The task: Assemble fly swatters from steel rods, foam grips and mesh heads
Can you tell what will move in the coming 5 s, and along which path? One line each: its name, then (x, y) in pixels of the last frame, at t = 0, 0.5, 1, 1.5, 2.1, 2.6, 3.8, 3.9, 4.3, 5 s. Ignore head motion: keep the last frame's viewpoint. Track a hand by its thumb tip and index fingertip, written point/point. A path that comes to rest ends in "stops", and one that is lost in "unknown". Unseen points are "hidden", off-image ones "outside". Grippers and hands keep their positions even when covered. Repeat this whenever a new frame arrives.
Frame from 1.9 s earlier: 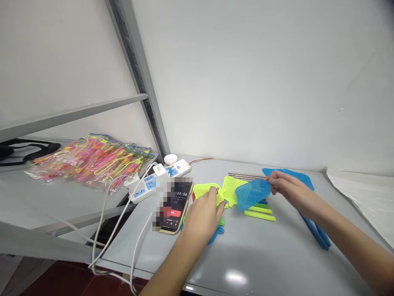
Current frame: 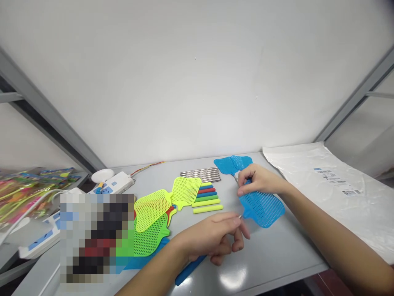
blue mesh swatter head: (263, 207) (263, 208) (263, 209) (261, 208) (261, 210) (259, 213) (278, 174) (272, 178) (257, 160) (262, 154)
steel rod with blue grip: (197, 263) (198, 263) (196, 262) (197, 263) (195, 266) (198, 262) (218, 201) (223, 202) (233, 206) (279, 185)
left hand: (241, 217)/(250, 239) (243, 218)/(252, 238) (245, 223)/(252, 242) (244, 221)/(251, 243) (244, 224)/(249, 239) (245, 222)/(241, 232) (220, 206)/(218, 221) (226, 205)/(223, 220) (248, 185)/(246, 195) (253, 176)/(247, 170)
right hand: (237, 196)/(243, 194) (237, 198)/(243, 194) (238, 199)/(243, 196) (236, 198)/(242, 195) (233, 199)/(239, 197) (231, 200)/(238, 198) (256, 157)/(263, 160) (248, 161)/(256, 165) (261, 142)/(262, 134) (281, 191)/(275, 188)

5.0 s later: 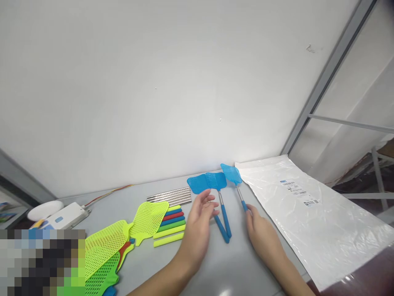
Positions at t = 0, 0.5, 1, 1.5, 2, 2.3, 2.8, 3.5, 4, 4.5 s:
blue mesh swatter head: (231, 173) (231, 182) stops
steel rod with blue grip: (244, 206) (236, 210) (234, 218) stops
telescopic steel rod: hidden hidden (164, 198) (162, 194) (197, 173) (202, 203) (200, 220) (161, 212) (150, 219) (135, 229)
neon yellow foam grip: (169, 239) (169, 239) (169, 239) (169, 239) (169, 239) (169, 239) (151, 272) (158, 256) (156, 256) (155, 257)
neon yellow mesh swatter head: (105, 246) (105, 246) (99, 251) (107, 225) stops
left hand: (213, 202)/(211, 193) (170, 261)/(177, 253) (137, 287)/(143, 248) (141, 244)/(144, 227) (156, 239)/(156, 227) (165, 258)/(160, 249) (151, 277)/(152, 263) (159, 260)/(164, 261) stops
right hand: (247, 212)/(245, 208) (236, 215)/(241, 216) (177, 195)/(182, 200) (167, 194)/(170, 194) (193, 190)/(200, 182) (191, 214)/(190, 207) (203, 205)/(188, 218) (147, 210)/(153, 224) (130, 232)/(142, 242) (135, 209)/(136, 233)

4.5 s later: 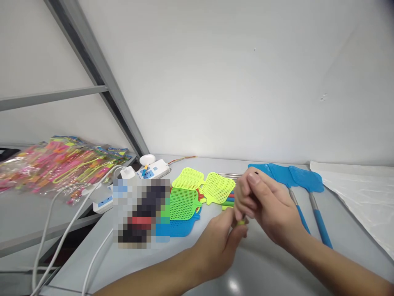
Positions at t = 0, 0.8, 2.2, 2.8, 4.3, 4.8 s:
telescopic steel rod: (249, 193) hidden (203, 183) (192, 173) (256, 232) (241, 243)
neon yellow foam grip: (241, 223) (238, 219) (210, 228) (198, 211) hidden hidden
neon yellow mesh swatter head: (217, 187) (217, 187) (215, 180) (217, 186) (311, 250) (303, 220)
left hand: (246, 226)/(245, 230) (238, 219)/(234, 246) (210, 194)/(215, 209) (201, 185)/(207, 196) (251, 235)/(254, 257) (248, 247)/(239, 262)
right hand: (250, 174)/(248, 197) (254, 166)/(256, 199) (213, 208)/(208, 191) (217, 204)/(217, 206) (269, 215)/(254, 210) (245, 242)/(255, 227)

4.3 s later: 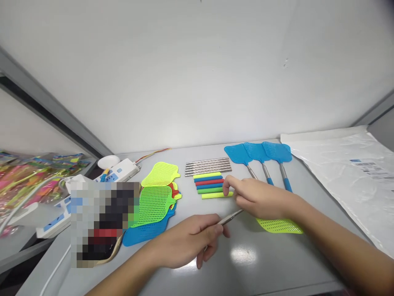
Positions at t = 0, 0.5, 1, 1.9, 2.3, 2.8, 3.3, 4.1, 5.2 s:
telescopic steel rod: (228, 218) (215, 232) (223, 221) (226, 228) (222, 218) (212, 212) (190, 189) (216, 202) (214, 206)
neon yellow foam grip: hidden hidden hidden hidden (202, 229) (190, 263) (185, 249) (183, 264) (180, 267)
neon yellow mesh swatter head: (278, 222) (270, 196) (268, 202) (268, 205) (262, 202) (253, 214) (224, 178) (242, 167) (236, 171)
left hand: (222, 223)/(228, 242) (220, 235)/(215, 251) (219, 227)/(214, 237) (220, 234)/(221, 249) (220, 224)/(208, 238) (230, 218)/(225, 229) (200, 189)/(207, 200) (215, 206)/(224, 228) (213, 208)/(217, 232)
right hand: (241, 197)/(228, 195) (218, 230)/(230, 212) (227, 188)/(225, 187) (228, 192)/(217, 182) (233, 183)/(220, 172) (217, 194)/(208, 169) (225, 186)/(220, 189) (229, 171)/(238, 182) (227, 174)/(234, 187)

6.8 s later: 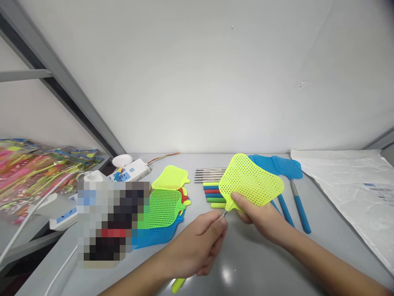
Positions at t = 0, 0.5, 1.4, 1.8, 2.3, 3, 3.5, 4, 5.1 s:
telescopic steel rod: (222, 216) (209, 232) (250, 196) (260, 186) (284, 177) (307, 166) (325, 162) (315, 160) (281, 171)
neon yellow foam grip: (179, 284) (179, 275) (193, 271) (188, 266) (179, 252) (170, 248) hidden hidden hidden
neon yellow mesh swatter head: (249, 183) (242, 188) (306, 146) (333, 131) outside outside outside outside outside
left hand: (227, 218)/(221, 239) (223, 220)/(229, 227) (241, 209)/(235, 229) (237, 212)/(231, 231) (234, 209)/(226, 227) (229, 211)/(219, 228) (229, 205)/(220, 227) (217, 202)/(202, 221) (193, 193)/(181, 208)
right hand: (232, 192)/(247, 211) (228, 200)/(230, 208) (255, 172)/(251, 194) (265, 166)/(259, 185) (285, 157)/(278, 178) (297, 154)/(290, 174) (265, 179)/(250, 194) (302, 156)/(290, 172) (329, 150)/(312, 162)

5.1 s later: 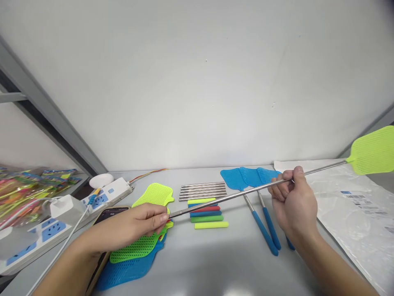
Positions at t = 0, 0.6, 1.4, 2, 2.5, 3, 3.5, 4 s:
telescopic steel rod: (259, 188) (270, 183) (275, 184) (293, 195) (221, 193) (252, 184) (295, 199) (287, 189)
neon yellow foam grip: hidden (147, 289) hidden hidden hidden (114, 200) (183, 216) (177, 215)
neon yellow mesh swatter head: (374, 151) (350, 116) (379, 118) outside outside outside hidden hidden
left hand: (172, 217)/(160, 234) (217, 230)/(204, 256) (201, 235)/(196, 257) (176, 235)/(171, 251) unknown
right hand: (300, 166)/(287, 178) (255, 186)/(244, 201) (292, 164)/(280, 176) (341, 164)/(314, 182) (340, 157)/(333, 178) (335, 159)/(317, 178) (282, 179)/(276, 201) (319, 166)/(311, 173)

